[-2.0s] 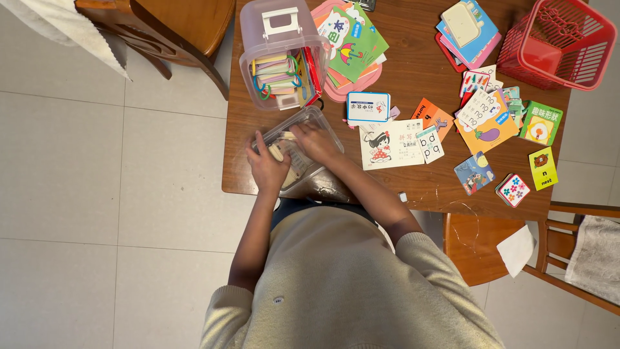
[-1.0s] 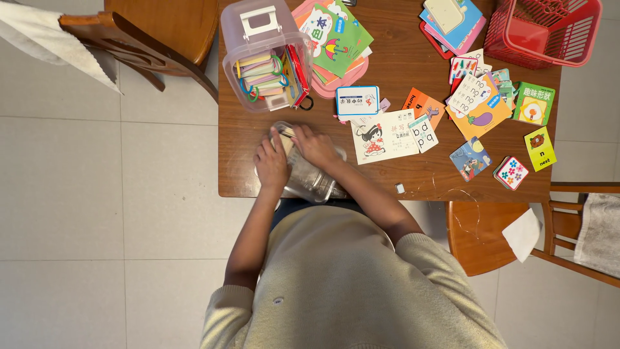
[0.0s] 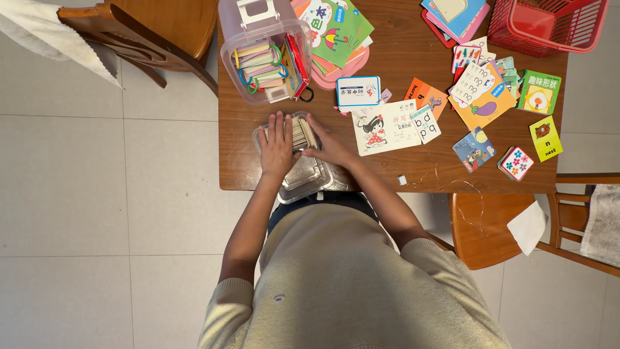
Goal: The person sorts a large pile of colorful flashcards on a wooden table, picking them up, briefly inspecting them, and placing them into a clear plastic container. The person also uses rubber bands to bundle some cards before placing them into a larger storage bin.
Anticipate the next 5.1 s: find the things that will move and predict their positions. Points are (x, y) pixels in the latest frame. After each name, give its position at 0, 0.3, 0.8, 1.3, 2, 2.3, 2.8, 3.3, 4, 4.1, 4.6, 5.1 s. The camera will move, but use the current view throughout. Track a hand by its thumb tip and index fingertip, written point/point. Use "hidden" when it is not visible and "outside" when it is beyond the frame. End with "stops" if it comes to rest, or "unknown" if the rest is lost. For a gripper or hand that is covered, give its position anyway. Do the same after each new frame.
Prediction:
small clear plastic container: (294, 157) (296, 160) (306, 152) (301, 128) (301, 128) (301, 128) (283, 146) (278, 153) (279, 156) (279, 155) (278, 155) (279, 135)
stack of cream-edged flashcards: (293, 135) (295, 136) (308, 129) (296, 107) (296, 107) (296, 107) (278, 127) (267, 134) (268, 135) (268, 134) (268, 135) (267, 115)
white b d p q flashcard: (425, 124) (425, 124) (425, 124) (412, 111) (399, 115) (397, 131) (332, 127) (314, 134) (292, 141) hidden hidden hidden
left hand: (300, 155)/(287, 116) (297, 154)/(288, 117) (305, 156)/(292, 117) (347, 140)/(348, 105) (370, 127)/(359, 107) (361, 130)/(365, 115) (286, 144)/(270, 119) (302, 155)/(289, 114) (300, 151)/(287, 113) (300, 158)/(287, 114) (296, 151)/(289, 115) (299, 130)/(290, 105)
right hand: (304, 152)/(310, 112) (305, 130)/(318, 106) (310, 128)/(315, 113) (392, 126)/(411, 112) (387, 128)/(382, 117) (372, 131)/(370, 118) (339, 132)/(339, 127) (325, 140)/(325, 134) (298, 142)/(302, 133) (298, 141)/(304, 132) (299, 139)/(300, 135) (304, 131)/(308, 122)

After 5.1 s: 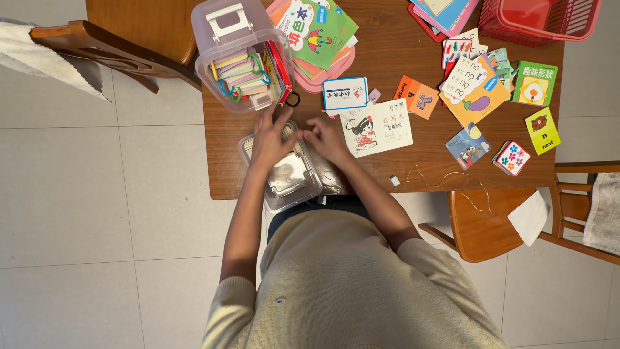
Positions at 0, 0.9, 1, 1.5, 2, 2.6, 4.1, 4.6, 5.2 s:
red abc flashcard pack: (280, 71) (322, 89) (344, 89) (368, 91) (356, 103) (386, 81) (360, 118) (357, 102) (266, 161)
orange horse flashcard: (416, 97) (416, 97) (416, 97) (400, 71) (401, 78) (465, 57) hidden hidden hidden
white and pink ou flashcard: (462, 79) (462, 79) (462, 79) (462, 79) (462, 79) (462, 79) (424, 81) (414, 91) (329, 119)
left hand: (300, 134)/(288, 109) (305, 118)/(306, 110) (317, 116)/(318, 110) (362, 119)/(356, 100) (353, 130)/(353, 112) (367, 101)/(390, 114) (355, 121)/(351, 119) (351, 110)/(349, 102) (263, 167)/(259, 159)
right hand: (305, 133)/(308, 123) (327, 145)/(340, 112) (339, 140)/(355, 105) (394, 93)/(406, 65) (401, 79)/(403, 67) (452, 72)/(462, 57) (414, 101)/(413, 93) (426, 96)/(429, 83) (329, 108)/(327, 97)

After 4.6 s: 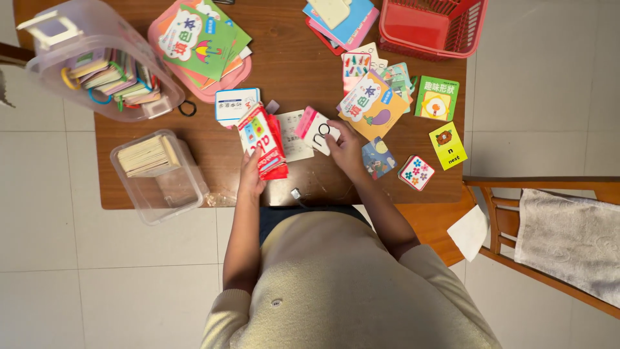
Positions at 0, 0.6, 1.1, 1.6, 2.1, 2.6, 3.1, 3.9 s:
red abc flashcard pack: (262, 141) (163, 200) (157, 201) (167, 205) (175, 205) (213, 197) (217, 200) (229, 191)
white and pink ou flashcard: (318, 131) (218, 162) (217, 163) (208, 167) hidden hidden hidden hidden
left hand: (258, 148)/(260, 139) (159, 206)/(161, 196) (157, 207)/(158, 197) (167, 211)/(171, 202) (167, 216)/(187, 204) (206, 194)/(216, 185) (214, 198)/(218, 184) (224, 187)/(218, 174)
right hand: (327, 137)/(329, 124) (217, 151)/(211, 142) (215, 154)/(211, 147) (192, 156)/(195, 134) (194, 223)/(180, 207) (204, 220)/(210, 183) (216, 207)/(218, 197) (227, 209)/(226, 175)

